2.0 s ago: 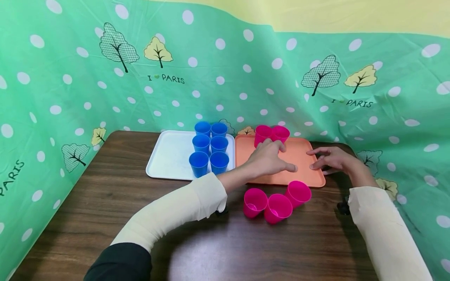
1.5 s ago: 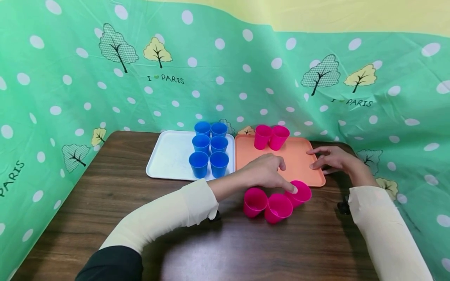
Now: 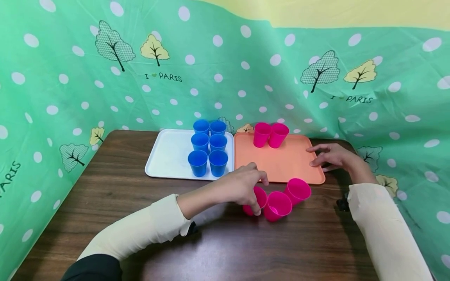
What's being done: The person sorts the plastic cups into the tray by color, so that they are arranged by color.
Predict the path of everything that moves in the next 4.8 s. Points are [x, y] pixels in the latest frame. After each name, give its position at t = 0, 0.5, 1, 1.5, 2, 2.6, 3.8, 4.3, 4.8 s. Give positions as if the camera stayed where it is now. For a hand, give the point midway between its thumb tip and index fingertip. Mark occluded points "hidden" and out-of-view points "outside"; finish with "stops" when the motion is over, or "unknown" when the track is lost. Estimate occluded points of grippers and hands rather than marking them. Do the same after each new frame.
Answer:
pink plastic cup: [255, 201] [255, 200] [258, 194] [262, 186] [264, 179] [265, 170] [265, 152] [265, 149] [264, 147]
left hand: [270, 201] [267, 202] [271, 195] [276, 187] [278, 178] [279, 167] [276, 147] [276, 143] [275, 142]

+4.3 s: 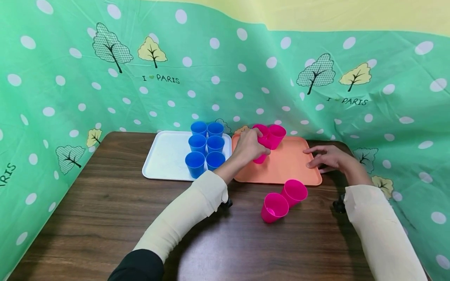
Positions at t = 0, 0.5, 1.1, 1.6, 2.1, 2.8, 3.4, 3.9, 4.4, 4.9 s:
pink plastic cup: [293, 193] [293, 193] [293, 193] [293, 193] [293, 193] [296, 193] [296, 194] [297, 191] [298, 185] [296, 176]
left hand: [273, 144] [272, 143] [275, 144] [282, 145] [301, 164] [315, 193] [310, 197] [311, 193] [312, 184] [310, 175]

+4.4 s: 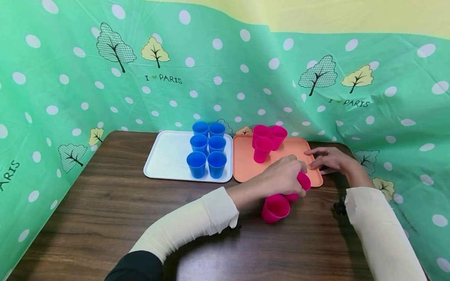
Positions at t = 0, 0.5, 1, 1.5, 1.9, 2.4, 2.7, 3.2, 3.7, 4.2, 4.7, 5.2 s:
pink plastic cup: [299, 186] [297, 177] [293, 167] [291, 159] [289, 155] [286, 153] [285, 153] [285, 152] [284, 151] stops
left hand: [314, 185] [311, 177] [308, 166] [305, 158] [303, 155] [298, 153] [297, 152] [302, 148] [310, 158] [314, 184] [305, 204] [294, 215]

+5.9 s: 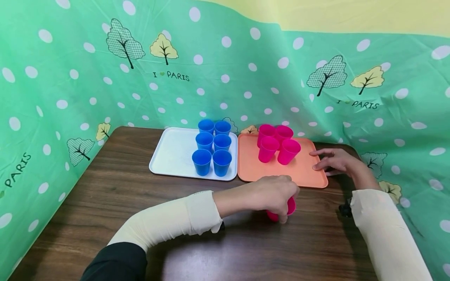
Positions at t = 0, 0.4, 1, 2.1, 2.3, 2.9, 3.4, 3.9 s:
pink plastic cup: [281, 208] [291, 196] [289, 173] [286, 165] [285, 164] [284, 163] stops
left hand: [298, 213] [307, 200] [302, 175] [298, 170] [297, 169] [296, 167] [288, 168] [268, 166]

